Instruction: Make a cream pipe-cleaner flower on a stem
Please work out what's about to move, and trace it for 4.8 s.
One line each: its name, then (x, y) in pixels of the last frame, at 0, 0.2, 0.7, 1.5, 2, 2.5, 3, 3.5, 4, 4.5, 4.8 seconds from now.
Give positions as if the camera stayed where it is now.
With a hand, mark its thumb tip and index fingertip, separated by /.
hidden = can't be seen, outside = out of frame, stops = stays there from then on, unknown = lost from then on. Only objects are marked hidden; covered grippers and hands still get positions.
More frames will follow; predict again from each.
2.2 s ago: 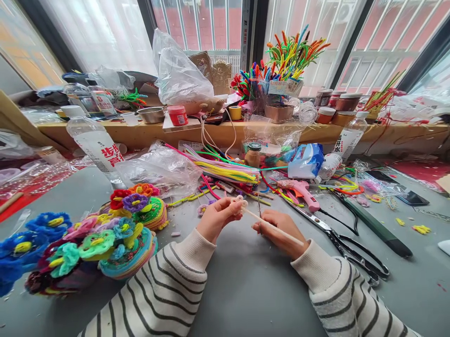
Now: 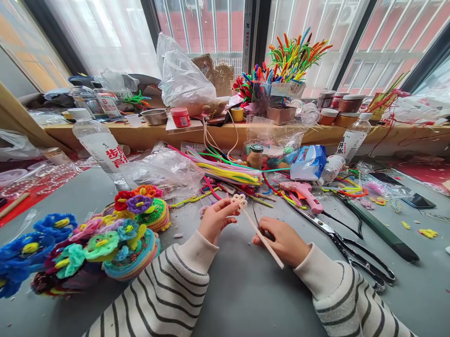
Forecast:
cream pipe-cleaner flower with stem: (240, 202) (244, 203) (241, 206) (241, 208) (242, 208) (240, 206) (239, 206) (247, 210) (246, 211) (238, 206) (240, 207)
left hand: (241, 204)/(240, 203) (242, 205)/(241, 203) (241, 203)/(241, 203) (242, 203)/(241, 205) (243, 205)/(241, 205) (240, 202)/(239, 203) (239, 202)/(237, 204) (248, 209)/(239, 212) (247, 209)/(237, 213) (243, 204)/(240, 204) (247, 207)/(242, 205)
right hand: (250, 240)/(262, 243) (250, 246)/(264, 242) (252, 241)/(268, 243) (251, 242)/(269, 247) (250, 246)/(267, 251) (251, 238)/(263, 251) (252, 233)/(267, 246) (255, 242)/(260, 249) (254, 239)/(262, 249) (254, 233)/(265, 248) (258, 243)/(262, 254)

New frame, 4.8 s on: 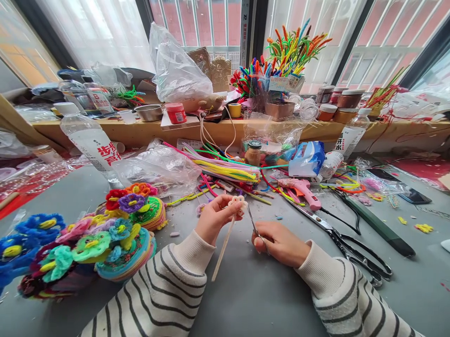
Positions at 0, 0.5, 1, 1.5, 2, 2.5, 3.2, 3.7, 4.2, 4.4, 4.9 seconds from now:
cream pipe-cleaner flower with stem: (238, 204) (238, 205) (237, 206) (236, 205) (239, 206) (238, 207) (238, 206) (240, 215) (255, 215) (257, 211) (243, 203)
small metal scissors: (255, 227) (255, 226) (256, 226) (258, 225) (255, 229) (254, 230) (261, 217) (270, 205) (286, 202) (288, 203) (264, 209)
left hand: (244, 205)/(240, 202) (244, 206)/(238, 205) (243, 206)/(238, 205) (242, 205)/(238, 205) (241, 204)/(235, 204) (242, 205)/(235, 204) (240, 202)/(233, 204) (249, 211)/(242, 212) (250, 212)/(253, 211) (256, 228)/(258, 209) (242, 205)/(242, 206)
right hand: (256, 241)/(260, 252) (253, 237)/(261, 254) (254, 239)/(265, 249) (253, 233)/(270, 248) (248, 242)/(262, 249) (247, 245)/(262, 251) (257, 225)/(263, 243) (258, 216)/(256, 229) (265, 213)/(267, 216) (268, 208)/(270, 211) (258, 222)/(250, 239)

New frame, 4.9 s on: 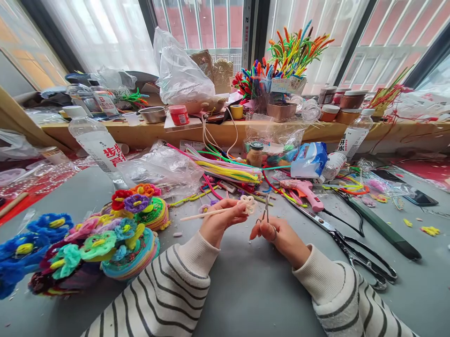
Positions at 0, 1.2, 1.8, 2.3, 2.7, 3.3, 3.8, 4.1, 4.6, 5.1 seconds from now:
small metal scissors: (266, 210) (259, 221) (259, 222) (259, 222) (257, 227) (256, 227) (256, 225) (256, 223) (257, 227) (257, 230)
left hand: (245, 206)/(244, 207) (247, 207)/(241, 209) (244, 205)/(239, 207) (239, 201)/(235, 201) (245, 205)/(239, 202) (246, 206)/(239, 203) (246, 206)/(240, 203) (246, 207)/(241, 204) (245, 205)/(239, 202) (243, 203)/(236, 199)
right hand: (261, 223)/(252, 240) (256, 234)/(257, 253) (254, 234)/(264, 256) (258, 236)/(258, 254) (257, 241)/(259, 262) (258, 241)/(260, 265) (258, 240)/(260, 265) (265, 239)/(260, 266) (252, 241)/(264, 262) (249, 247)/(262, 254)

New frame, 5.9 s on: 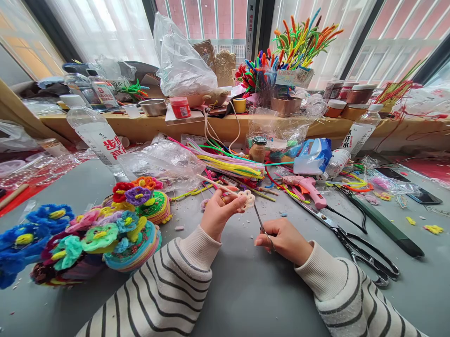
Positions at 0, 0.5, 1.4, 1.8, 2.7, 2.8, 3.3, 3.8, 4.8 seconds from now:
right hand: (253, 241)/(270, 253) (255, 233)/(271, 250) (254, 234)/(266, 249) (252, 235)/(268, 252) (255, 235)/(267, 252) (255, 234)/(268, 251) (257, 232)/(271, 252) (258, 238)/(270, 254) (258, 236)/(269, 253)

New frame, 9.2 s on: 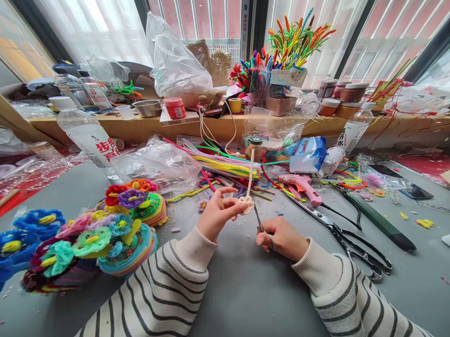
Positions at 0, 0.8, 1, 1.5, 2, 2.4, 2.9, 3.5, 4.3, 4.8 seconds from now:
small metal scissors: (260, 225) (260, 224) (262, 226) (267, 221) (266, 222) (269, 221) (267, 226) (267, 222) stops
left hand: (247, 204)/(235, 192) (247, 204)/(237, 192) (246, 204)/(236, 191) (248, 207)/(236, 193) (249, 208)/(237, 194) (248, 208)/(237, 193) (252, 211)/(240, 193) stops
right hand: (255, 237)/(267, 251) (258, 237)/(269, 256) (253, 238)/(274, 248) (258, 241)/(277, 238) (258, 241)/(279, 239) (258, 234)/(275, 237) (255, 242)/(275, 242) (256, 234)/(279, 244) (255, 244)/(274, 240) (256, 236)/(279, 241)

